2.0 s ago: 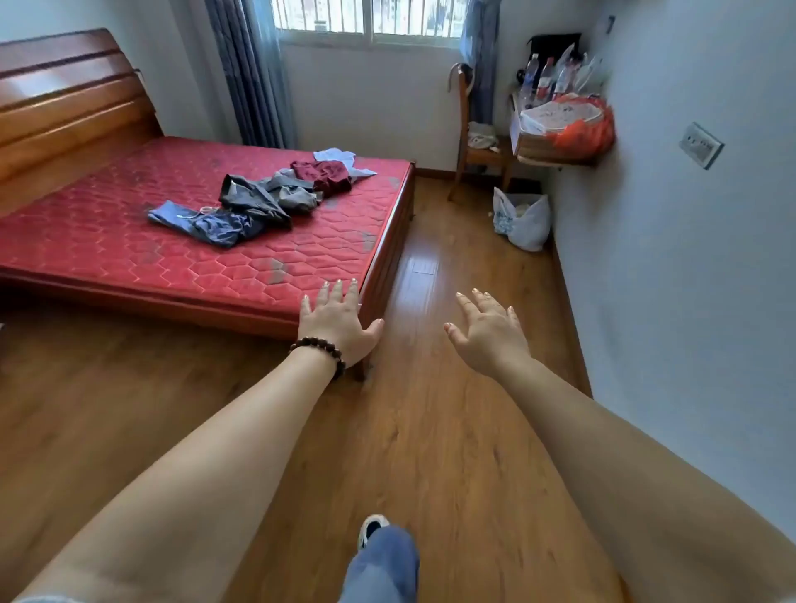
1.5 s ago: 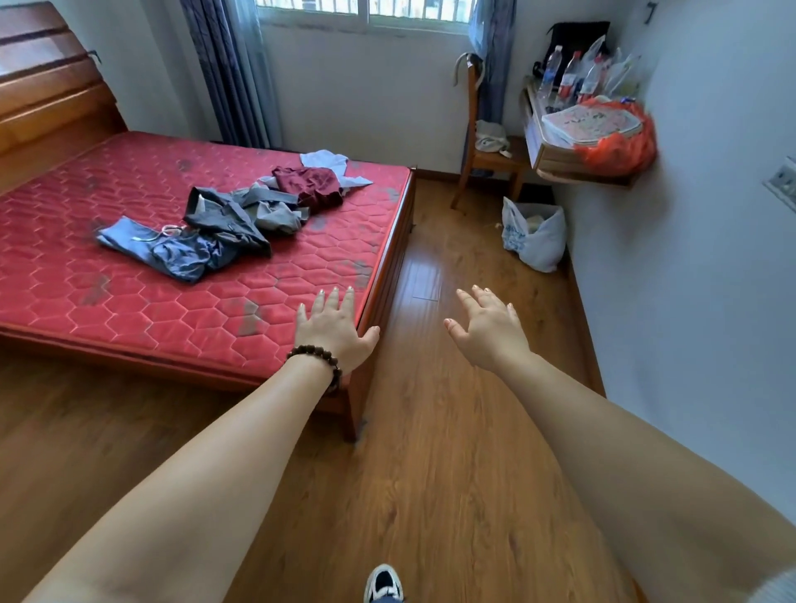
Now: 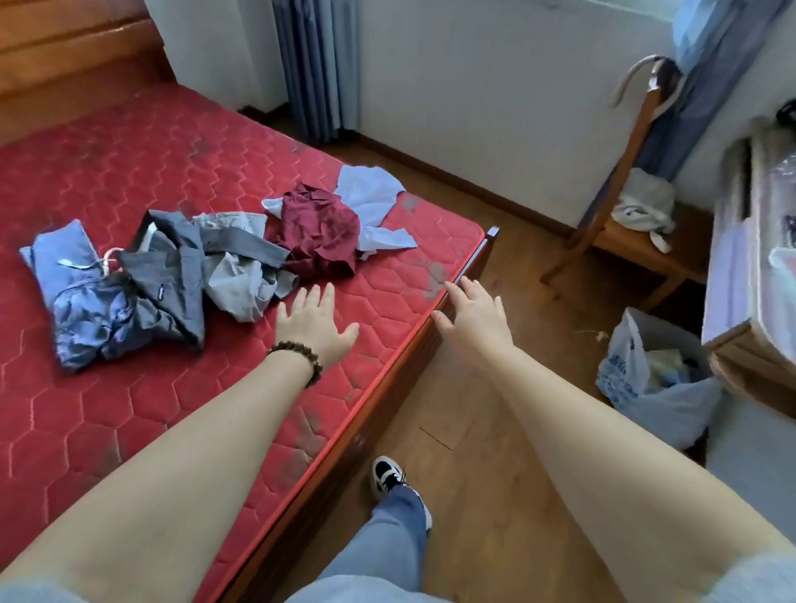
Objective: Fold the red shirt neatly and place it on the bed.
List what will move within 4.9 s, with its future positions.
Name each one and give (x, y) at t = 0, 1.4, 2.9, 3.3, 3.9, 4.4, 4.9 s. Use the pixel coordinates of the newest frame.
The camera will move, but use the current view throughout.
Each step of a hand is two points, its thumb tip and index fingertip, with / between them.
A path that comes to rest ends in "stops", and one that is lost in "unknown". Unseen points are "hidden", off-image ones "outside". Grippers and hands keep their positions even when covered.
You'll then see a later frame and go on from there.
dark red collared shirt: (318, 231) (318, 231) (318, 224) (338, 227) (358, 257) (365, 275) (359, 203)
left hand: (355, 321)/(327, 281) (337, 204)/(300, 201) (314, 256)/(315, 260) (348, 279)/(350, 278) (368, 266)/(347, 262) (354, 240)/(350, 230) (335, 158)/(326, 161)
right hand: (436, 308)/(449, 279) (366, 171)/(354, 161) (339, 222)/(344, 225) (365, 240)/(376, 243) (380, 256)/(379, 246) (384, 260)/(383, 256) (368, 178)/(365, 177)

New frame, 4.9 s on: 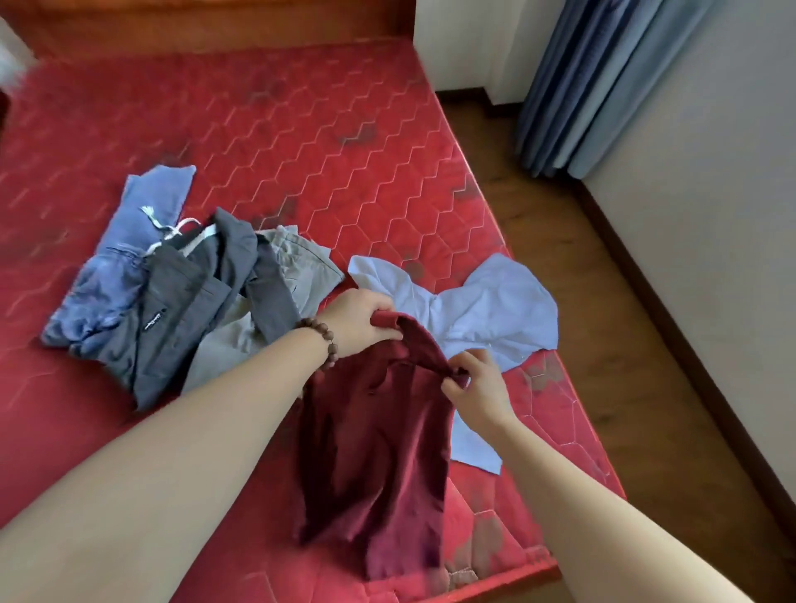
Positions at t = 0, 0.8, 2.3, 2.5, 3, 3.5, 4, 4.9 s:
dark red collared shirt: (379, 441) outside hidden hidden hidden hidden hidden outside

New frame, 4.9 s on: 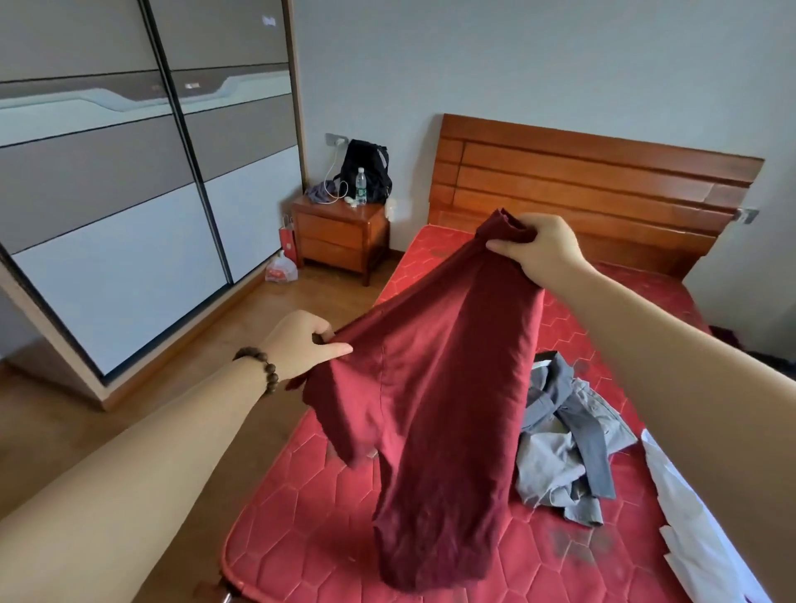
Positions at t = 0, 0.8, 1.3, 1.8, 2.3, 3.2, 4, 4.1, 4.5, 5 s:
dark red collared shirt: (442, 398) (415, 229) (378, 411) (383, 524) (385, 547) (385, 547) (403, 544) (403, 541) (394, 525) (394, 525)
left hand: (351, 344)/(321, 354) (335, 200)/(334, 182) (323, 416)/(337, 415) outside outside/(399, 593) outside outside outside outside/(314, 601) (345, 522)/(341, 500)
right hand: (486, 241)/(495, 235) (501, 148)/(504, 138) (471, 439)/(470, 425) outside outside/(433, 602) outside outside outside outside/(343, 590) (360, 522)/(358, 497)

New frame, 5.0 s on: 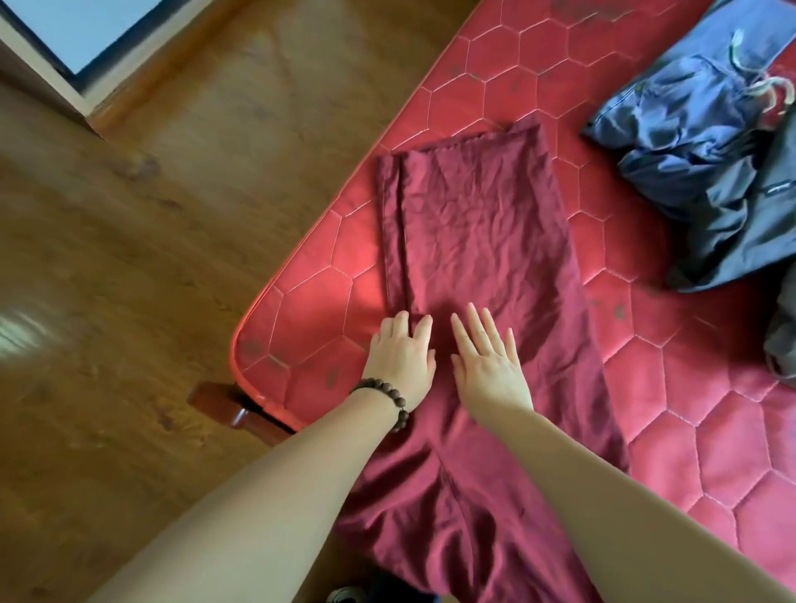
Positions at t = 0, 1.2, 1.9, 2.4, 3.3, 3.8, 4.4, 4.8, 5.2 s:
dark red collared shirt: (491, 367) (491, 367) (491, 367) (491, 367) (491, 367) (496, 375) (504, 400) (487, 356) (502, 360)
left hand: (430, 347)/(426, 311) (417, 215)/(422, 189) (428, 213)/(411, 176) (482, 348)/(463, 302) (447, 480)/(451, 428) (384, 461)/(365, 462) (406, 479)/(445, 472) (444, 415)/(462, 377) (475, 401)/(450, 404)
right hand: (458, 352)/(457, 311) (429, 245)/(435, 217) (453, 232)/(458, 203) (520, 330)/(533, 296) (507, 506)/(519, 461) (434, 540)/(430, 491) (414, 555)/(457, 496) (551, 451)/(562, 449) (523, 479)/(534, 449)

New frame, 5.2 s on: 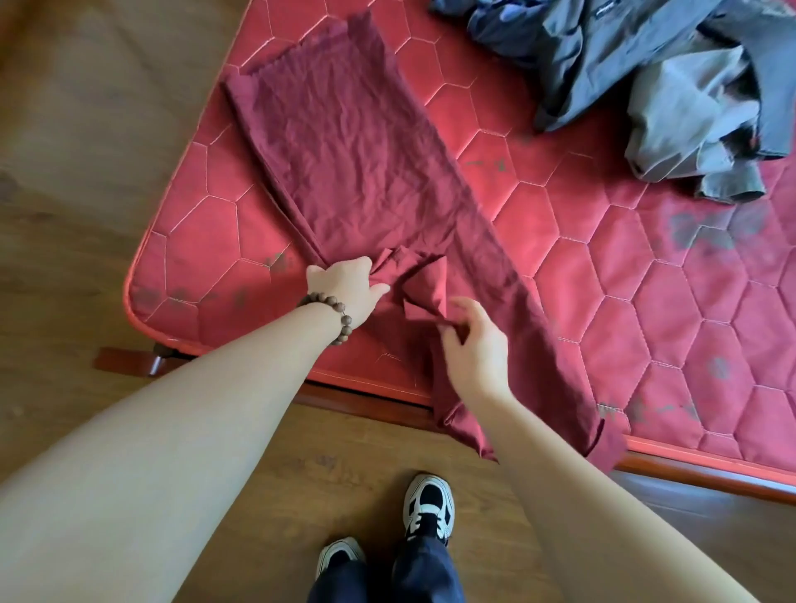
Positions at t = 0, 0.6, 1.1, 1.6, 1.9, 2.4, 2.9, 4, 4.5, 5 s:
dark red collared shirt: (410, 242) (408, 245) (404, 256) (406, 263) (403, 264) (397, 263) (400, 263) (365, 190) (374, 219) (370, 223)
left hand: (386, 277)/(362, 285) (414, 333)/(415, 309) (412, 364)/(407, 308) (354, 305)/(335, 262) (353, 291)/(332, 305) (332, 288)/(321, 273) (374, 368)/(395, 320) (325, 265)/(347, 284) (330, 252)/(326, 265) (315, 239)/(310, 249)
right hand: (444, 327)/(447, 299) (429, 343)/(431, 316) (447, 431)/(480, 418) (432, 404)/(437, 407) (435, 381)/(446, 406) (453, 386)/(473, 377) (501, 336)/(466, 306) (439, 231)/(447, 250) (418, 258)/(419, 215) (395, 238)/(382, 209)

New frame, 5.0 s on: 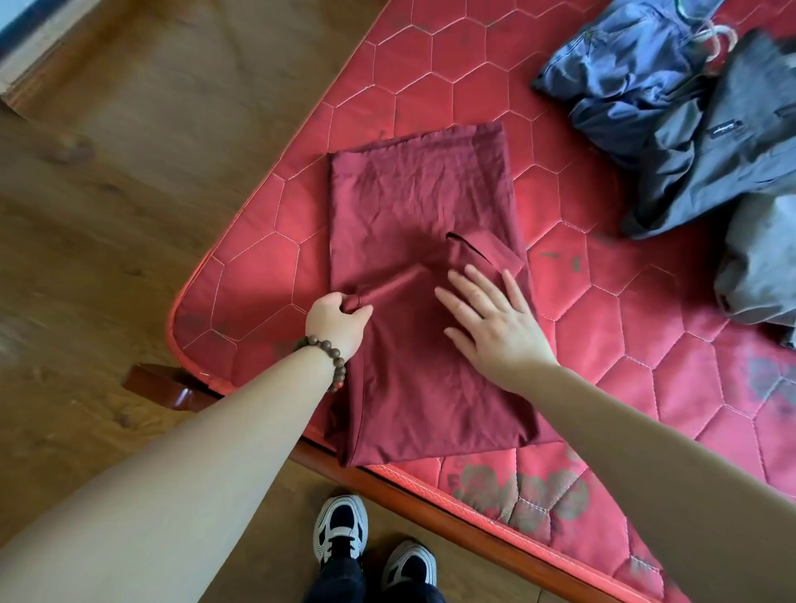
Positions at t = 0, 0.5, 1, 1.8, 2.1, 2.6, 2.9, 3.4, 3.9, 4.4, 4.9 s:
dark red collared shirt: (429, 296) (434, 291) (434, 291) (422, 242) (427, 236) (427, 236) (427, 235) (381, 193) stops
left hand: (370, 303)/(362, 309) (385, 354)/(396, 320) (324, 354)/(395, 347) (353, 248)/(362, 263) (338, 202)/(328, 202) (390, 229)/(376, 190) (371, 252)/(367, 214) (317, 208)/(303, 167) (376, 250)/(353, 205) (374, 237)/(354, 184) (621, 281)/(573, 161)
right hand: (454, 322)/(446, 287) (476, 327)/(465, 287) (551, 356)/(482, 330) (500, 237)/(499, 263) (516, 202)/(524, 199) (481, 220)/(485, 188) (479, 244)/(499, 210) (454, 195)/(465, 167) (423, 245)/(440, 213) (465, 236)/(486, 209) outside

